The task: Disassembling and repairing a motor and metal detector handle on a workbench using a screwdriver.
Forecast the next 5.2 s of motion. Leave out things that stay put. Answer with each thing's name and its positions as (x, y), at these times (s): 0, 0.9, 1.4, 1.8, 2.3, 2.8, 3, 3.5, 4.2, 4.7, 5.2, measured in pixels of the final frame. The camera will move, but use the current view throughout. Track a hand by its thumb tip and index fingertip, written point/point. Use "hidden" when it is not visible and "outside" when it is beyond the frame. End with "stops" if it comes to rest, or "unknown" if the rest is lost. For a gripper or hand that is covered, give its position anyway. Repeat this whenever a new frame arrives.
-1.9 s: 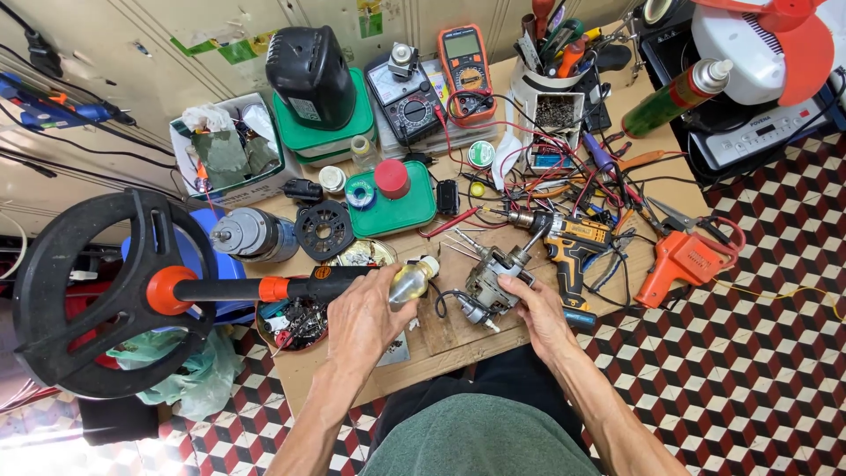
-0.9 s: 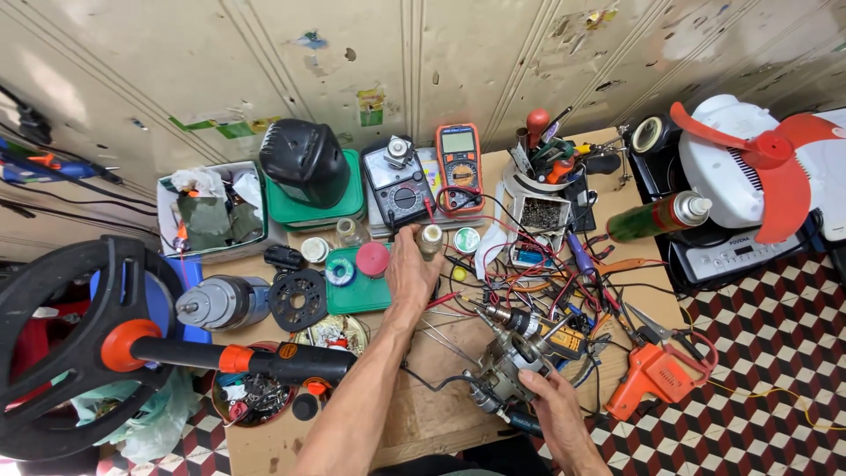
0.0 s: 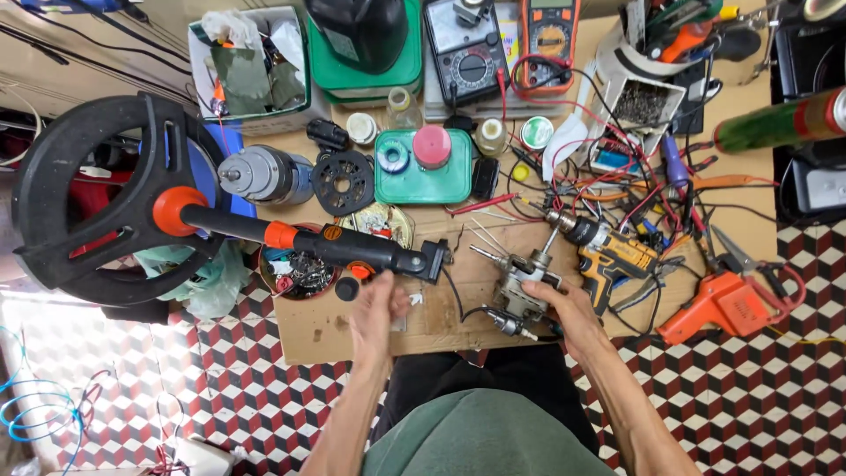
metal electric motor: (525, 291) (507, 307) (488, 316) (484, 296) (481, 329) (483, 313) (508, 314) (492, 312) stops
black and orange handle with round base: (209, 219) (185, 231) (186, 242) (190, 242) (185, 247) (192, 241) (192, 241) (194, 252) (194, 243) stops
left hand: (388, 275)/(397, 282) (381, 269)/(392, 262) (366, 277)/(375, 264) (370, 284)/(382, 270) (365, 287)/(399, 266) (381, 275)/(400, 260) (384, 276)/(404, 263) (388, 283)/(409, 274) (392, 285)/(415, 273) stops
right hand: (530, 287)/(526, 282) (517, 312)/(510, 298) (483, 325)/(497, 289) (477, 302)/(487, 278) (475, 335)/(486, 313) (503, 319)/(503, 302) (535, 319)/(526, 315) (522, 309)/(517, 316) (517, 315)/(508, 300) (525, 301)/(512, 302) (522, 307)/(520, 314)

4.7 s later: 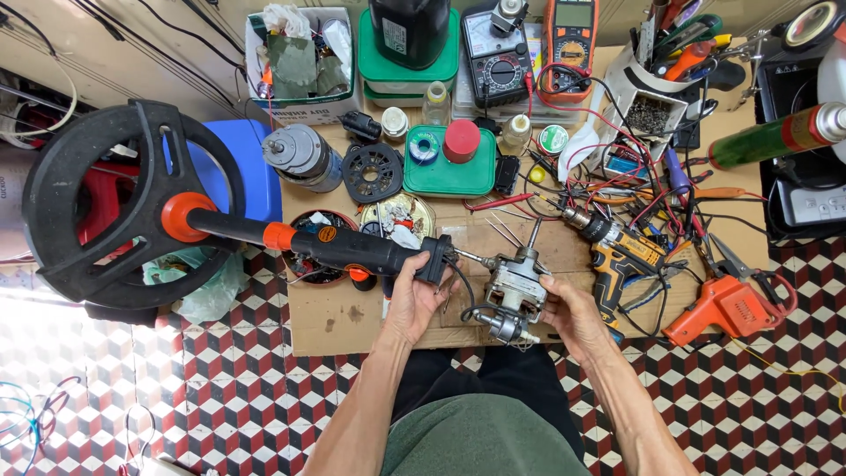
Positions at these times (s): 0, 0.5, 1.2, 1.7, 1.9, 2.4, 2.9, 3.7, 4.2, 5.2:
metal electric motor: (516, 291) (517, 292) (515, 288) (503, 286) (498, 287) (493, 284) (501, 282) (499, 281) (499, 285) (507, 270)
black and orange handle with round base: (219, 223) (218, 219) (219, 215) (216, 216) (217, 216) (215, 218) (233, 209) (232, 197) stops
left hand: (423, 253)/(443, 250) (425, 250)/(448, 249) (428, 258)/(450, 257) (430, 259)/(448, 258) (431, 259)/(447, 258) (431, 257)/(449, 257) (450, 255)/(461, 261) (447, 249)/(457, 258) (444, 255)/(452, 263) (442, 259)/(451, 266)
right hand: (549, 280)/(532, 286) (547, 284)/(541, 296) (546, 276)/(531, 285) (533, 270)/(525, 281) (526, 275)/(518, 285) (517, 270)/(505, 280) (523, 266)/(522, 268) (523, 259)/(516, 268) (524, 255)/(516, 287) (523, 261)/(508, 290)

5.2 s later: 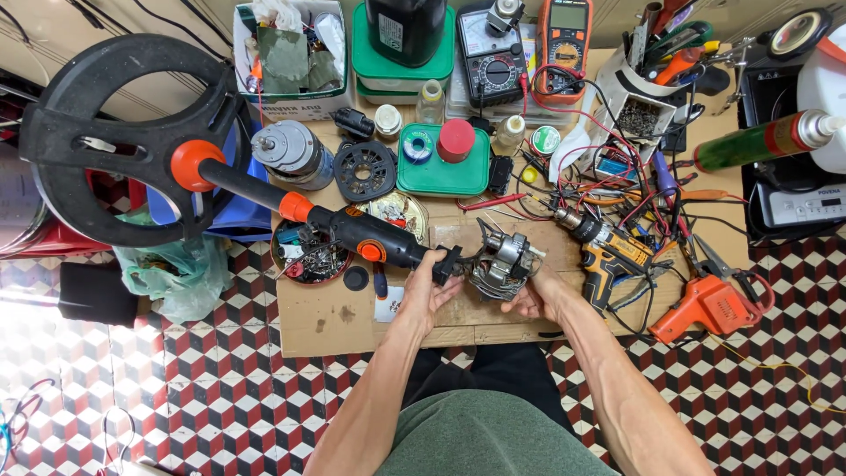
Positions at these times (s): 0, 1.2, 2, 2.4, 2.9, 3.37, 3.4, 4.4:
metal electric motor: (502, 266) (500, 264) (498, 272) (498, 271) (488, 281) (496, 269) stops
black and orange handle with round base: (230, 180) (226, 179) (244, 169) (248, 169) (244, 172) (237, 172) stops
left hand: (440, 253)/(448, 261) (431, 251)/(432, 253) (440, 254)/(445, 266) stops
right hand: (518, 256)/(503, 285) (512, 251)/(489, 281) (513, 272)/(489, 298) (515, 266)/(513, 275) (473, 269)/(476, 262) (475, 285)/(467, 277) (473, 286)/(466, 278) (467, 285)/(463, 280)

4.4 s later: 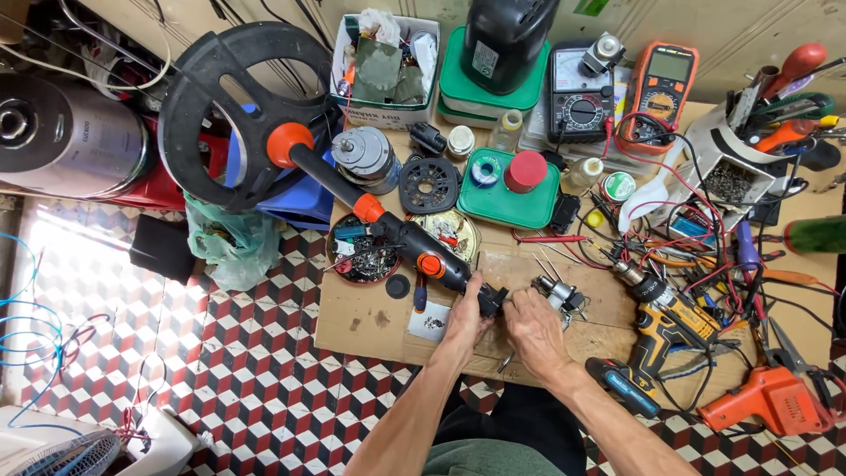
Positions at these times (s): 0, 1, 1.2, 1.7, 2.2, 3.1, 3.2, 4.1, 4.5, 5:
black and orange handle with round base: (315, 167) (314, 165) (312, 168) (317, 155) (312, 165) (304, 184) (302, 186) (319, 191) (323, 182) (312, 173)
left hand: (476, 273)/(488, 294) (473, 275)/(485, 290) (471, 275)/(486, 297) (481, 279)/(487, 292) (483, 279)/(486, 285) (491, 275)/(495, 278) (490, 273)/(495, 278) (483, 290)/(471, 287) (481, 296)/(498, 259) (477, 291)/(502, 251)
right hand: (514, 318)/(511, 313) (520, 314)/(517, 305) (516, 313)/(511, 304) (578, 312)/(564, 330) (537, 325)/(555, 299) (560, 339)/(550, 299) (565, 343)/(549, 301) (492, 329)/(476, 322) (487, 315)/(465, 314) (487, 305)/(478, 298)

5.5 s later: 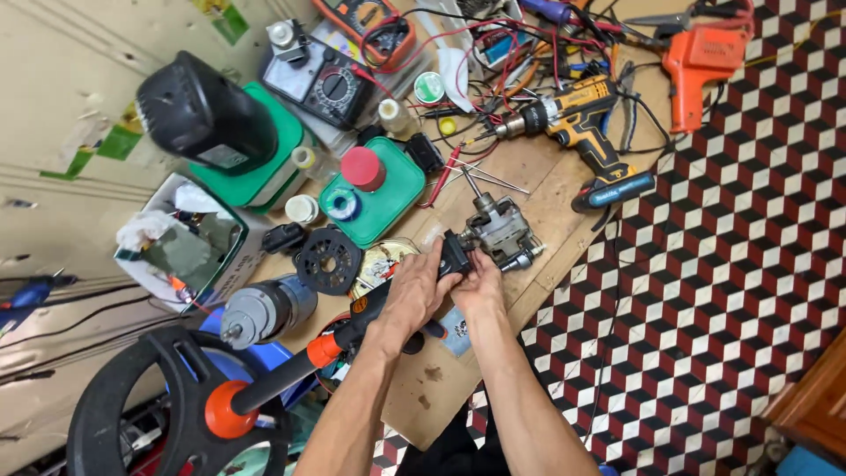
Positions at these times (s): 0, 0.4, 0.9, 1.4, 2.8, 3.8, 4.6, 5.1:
left hand: (457, 279)/(436, 236) (455, 281)/(434, 240) (450, 284)/(430, 240) (450, 283)/(432, 239) (445, 292)/(428, 236) stops

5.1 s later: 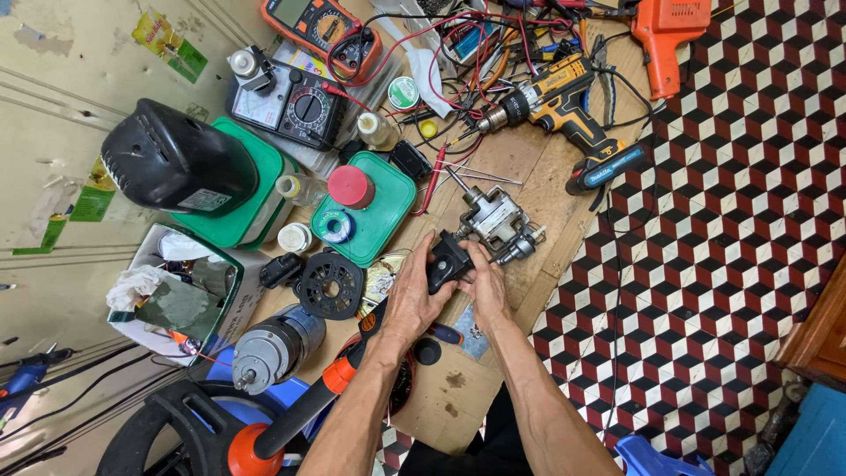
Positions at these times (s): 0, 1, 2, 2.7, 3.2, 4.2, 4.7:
blue and orange screwdriver: (444, 333) (444, 333) (444, 333) (444, 333) (429, 335) (556, 337) (573, 343)
left hand: (454, 288)/(429, 232) (455, 286)/(435, 241) (479, 323)/(477, 307) (442, 334)/(435, 324) (436, 364)/(429, 359) (444, 337)/(436, 329) (493, 366)/(458, 345)
right hand: (472, 248)/(460, 243) (500, 272)/(502, 271) (520, 267)/(513, 258) (503, 294)/(493, 292) (443, 345)/(444, 326) (571, 358)/(562, 342) (595, 364)/(580, 348)

